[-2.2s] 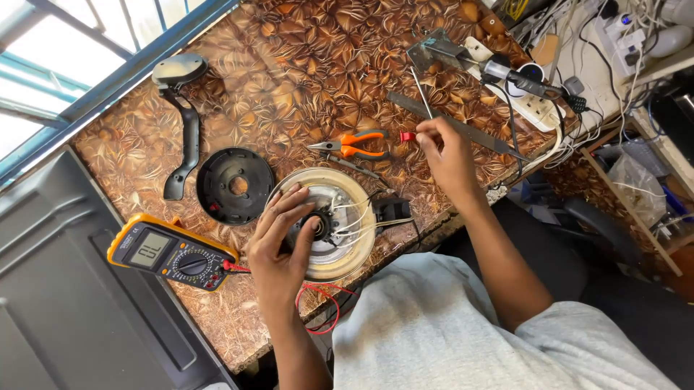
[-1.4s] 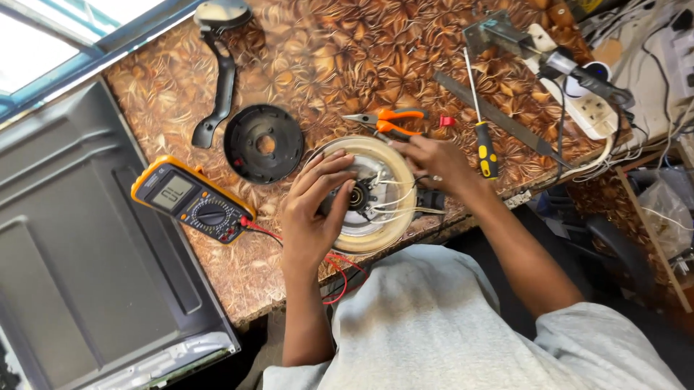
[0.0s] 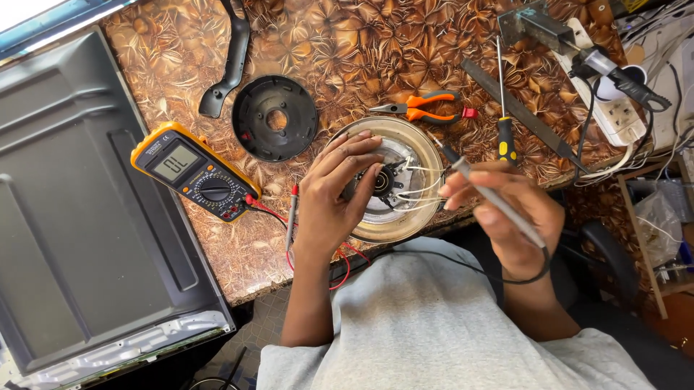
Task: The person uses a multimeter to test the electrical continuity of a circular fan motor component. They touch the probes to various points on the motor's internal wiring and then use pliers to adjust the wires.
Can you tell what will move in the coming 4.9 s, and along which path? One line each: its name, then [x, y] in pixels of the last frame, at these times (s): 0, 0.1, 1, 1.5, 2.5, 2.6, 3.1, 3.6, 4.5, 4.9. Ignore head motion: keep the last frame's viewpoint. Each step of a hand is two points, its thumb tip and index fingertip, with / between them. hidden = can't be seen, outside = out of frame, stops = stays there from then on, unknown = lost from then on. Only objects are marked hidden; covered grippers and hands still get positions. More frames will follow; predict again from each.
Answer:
grey test probe with black lead: [497, 202] [506, 216] [475, 211] [470, 220] [464, 225] [463, 224] [462, 224] [462, 225] [461, 230] [459, 229]
left hand: [376, 165]/[384, 165] [380, 166]/[385, 160] [349, 158]/[376, 136] [348, 158]/[377, 140] stops
right hand: [483, 212]/[474, 183] [468, 201]/[485, 195] [428, 190]/[431, 187] [425, 192]/[428, 192] [423, 199]/[425, 196] [421, 198]/[424, 196] [422, 198]/[423, 198] stops

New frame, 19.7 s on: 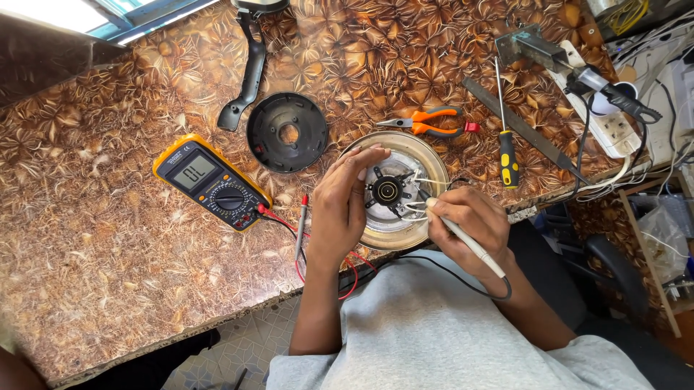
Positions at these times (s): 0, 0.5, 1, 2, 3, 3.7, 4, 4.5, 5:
grey test probe with black lead: [460, 234] [466, 242] [461, 218] [459, 188] [465, 202] stops
round metal appliance body with white wires: [387, 192] [388, 192] [389, 167] [391, 152] [401, 161] stops
left hand: [360, 171]/[386, 153] [357, 169]/[386, 153] [358, 163]/[375, 134] [366, 156]/[374, 130] [392, 143]/[402, 108] [391, 143]/[404, 112] [388, 140]/[403, 114] [391, 144]/[408, 124] [386, 139]/[404, 118]
right hand: [427, 208]/[431, 208] [428, 215]/[434, 213] [426, 190]/[428, 187] [426, 163]/[430, 167] [434, 174]/[432, 178] stops

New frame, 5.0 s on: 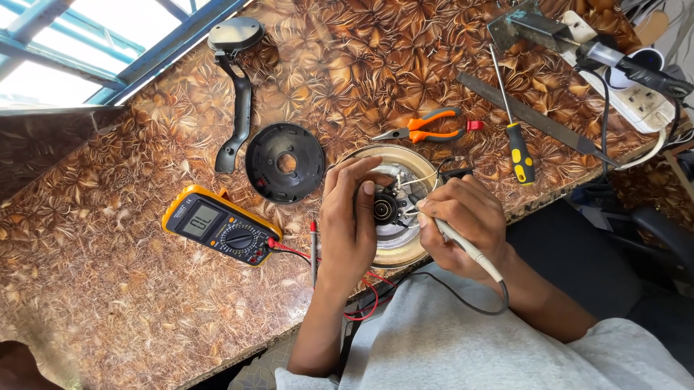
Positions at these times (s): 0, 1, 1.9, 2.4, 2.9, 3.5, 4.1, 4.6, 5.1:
grey test probe with black lead: [455, 238] [457, 232] [461, 236] [457, 234] [455, 236] [454, 228] [458, 229] [459, 228] [528, 222]
right hand: [422, 211]/[420, 213] [421, 207]/[420, 210] [423, 210]/[421, 213] [422, 209]/[419, 211] [420, 210]/[419, 214] [419, 206]/[418, 208] [423, 208]/[422, 211] [424, 206]/[422, 210] [487, 194]/[484, 187]

